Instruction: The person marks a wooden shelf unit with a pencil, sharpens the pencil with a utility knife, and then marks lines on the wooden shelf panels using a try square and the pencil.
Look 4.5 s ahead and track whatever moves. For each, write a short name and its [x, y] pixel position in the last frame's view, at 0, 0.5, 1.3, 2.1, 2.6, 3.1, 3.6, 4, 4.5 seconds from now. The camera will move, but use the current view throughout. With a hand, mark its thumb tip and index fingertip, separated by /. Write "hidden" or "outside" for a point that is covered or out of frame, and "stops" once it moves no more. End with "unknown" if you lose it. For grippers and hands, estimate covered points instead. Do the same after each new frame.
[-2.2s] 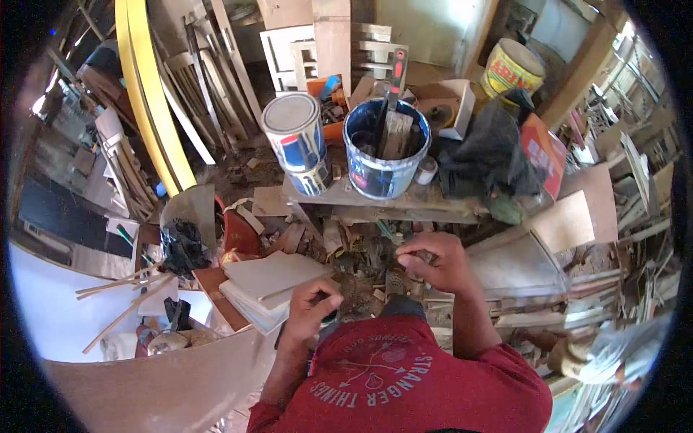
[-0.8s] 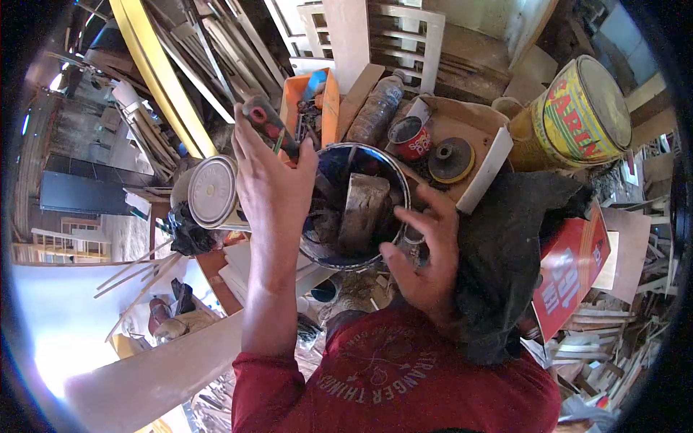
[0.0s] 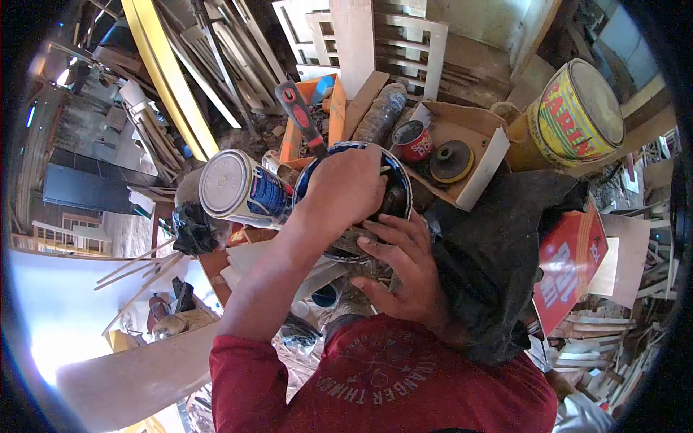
green pencil: [383, 170] hidden hidden hidden outside outside outside outside outside
red utility knife: hidden hidden [352, 201] [220, 392] outside outside outside outside outside
left hand: [379, 178]/[371, 166] [363, 186]/[370, 175] [318, 264]/[334, 254] [206, 403]/[209, 393] outside outside outside outside outside
right hand: [356, 283]/[361, 243] [359, 282]/[362, 241] [370, 271]/[381, 234] [210, 394]/[210, 383] outside outside outside outside outside

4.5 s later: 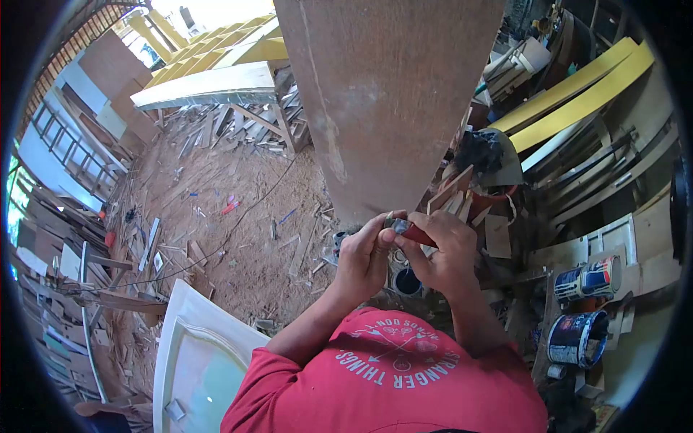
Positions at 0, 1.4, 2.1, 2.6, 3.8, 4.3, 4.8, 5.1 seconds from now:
green pencil: [390, 221] [374, 217] [354, 222] [348, 214] [325, 214] [331, 216] [320, 219] [318, 218]
red utility knife: [415, 232] [406, 224] [432, 181] [378, 217] [365, 208] [359, 218] [379, 181] [352, 215]
left hand: [392, 229]/[400, 213] [372, 226]/[379, 226] [354, 229]/[360, 229] [344, 222]/[350, 219] [322, 223]/[330, 222] [330, 228]/[328, 223] [317, 226]/[330, 229] [313, 226]/[327, 230]
right hand: [398, 239]/[411, 217] [384, 232]/[401, 215] [410, 180]/[424, 172] [356, 228]/[372, 211] [340, 218]/[359, 208] [337, 230]/[357, 215] [355, 189]/[377, 182] [330, 229]/[349, 213]

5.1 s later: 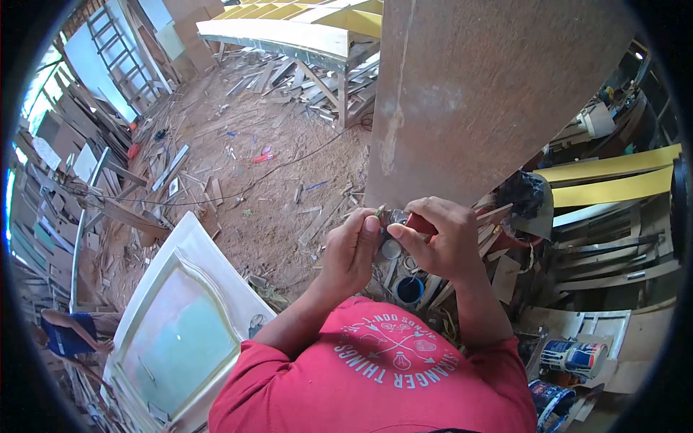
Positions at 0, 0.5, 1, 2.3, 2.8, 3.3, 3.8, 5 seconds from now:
green pencil: [379, 212] [378, 207] [385, 218] [382, 217] [399, 214] [401, 210] [402, 206] [397, 208]
red utility knife: [416, 222] [411, 216] [502, 154] [508, 169] [429, 224] [535, 161] [437, 216] [458, 208]
left hand: [374, 219]/[383, 226] [370, 212]/[379, 217] [366, 221]/[377, 235] [379, 229]/[389, 243] [391, 219]/[397, 226] [395, 250]/[398, 258] [398, 212]/[404, 222] [393, 216]/[397, 219]
right hand: [390, 228]/[411, 218] [386, 221]/[409, 214] [483, 144]/[487, 158] [497, 165]/[501, 171] [402, 231]/[421, 219] [512, 148]/[512, 156] [413, 222]/[433, 214] [433, 210]/[448, 206]

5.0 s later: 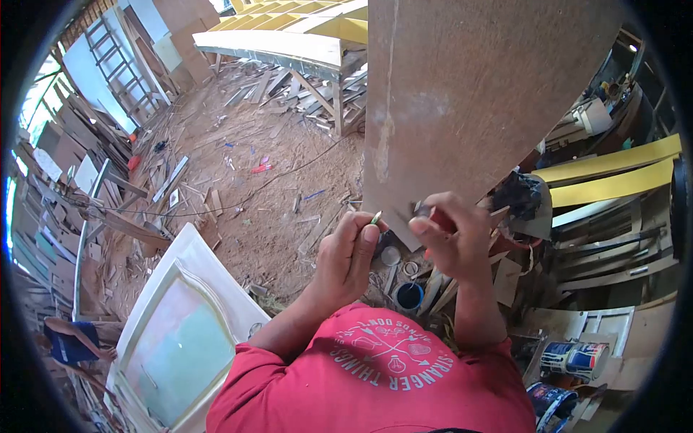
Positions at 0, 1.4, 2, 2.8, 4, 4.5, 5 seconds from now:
green pencil: [376, 219] [365, 216] [377, 243] [365, 239] [356, 248] [356, 245] [348, 248]
red utility knife: [436, 216] [406, 226] [437, 198] [400, 233] [417, 237] [391, 253] [394, 257]
left hand: [371, 226]/[376, 228] [361, 223]/[371, 225] [369, 245]/[375, 250] [359, 250]/[360, 245] [343, 251]/[360, 265] [345, 252]/[359, 265] [339, 254]/[353, 259]
right hand: [410, 220]/[427, 214] [380, 230]/[401, 218] [407, 202]/[428, 197] [375, 235]/[398, 229] [386, 238]/[410, 227] [367, 248]/[393, 237] [362, 264]/[388, 245]

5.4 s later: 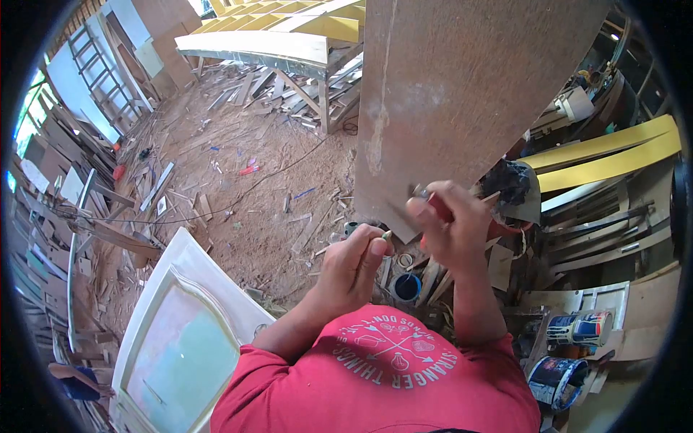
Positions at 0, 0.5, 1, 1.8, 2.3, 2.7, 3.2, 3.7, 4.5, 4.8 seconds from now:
green pencil: [387, 236] [375, 229] [391, 211] [408, 238] [417, 253] [327, 210] [230, 145] [246, 88] [334, 15] [346, 0]
red utility knife: [435, 202] [412, 233] [483, 232] hidden hidden hidden hidden hidden hidden hidden
left hand: [381, 239]/[384, 242] [372, 234]/[380, 230] [373, 222]/[379, 211] [481, 260]/[477, 270] [430, 254]/[432, 244] [336, 204]/[338, 196] [227, 148]/[231, 145] [231, 110]/[235, 112] [295, 33]/[297, 36] [313, 18]/[312, 19]
right hand: [407, 206]/[427, 198] [388, 240]/[409, 219] [471, 227]/[475, 223] [580, 385]/[579, 391] [581, 306]/[584, 299] [354, 224]/[348, 202] [234, 149]/[230, 144] [247, 88]/[246, 87] [333, 15]/[333, 14] [344, 0]/[344, 1]

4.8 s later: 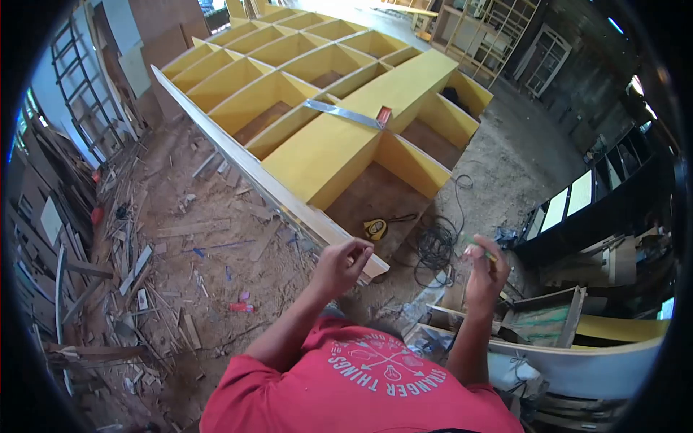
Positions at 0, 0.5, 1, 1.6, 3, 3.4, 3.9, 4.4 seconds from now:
green pencil: [481, 250] [456, 146] [418, 127] [485, 108] [441, 87] stops
left hand: [371, 254]/[367, 250] [382, 215]/[377, 214] [372, 213]/[367, 213] [375, 197]/[370, 195] [423, 94]/[420, 87] stops
right hand: [476, 248]/[475, 240] [449, 150]/[447, 142] [411, 126]/[407, 122] [476, 104]/[478, 105] [437, 88]/[440, 86] stops

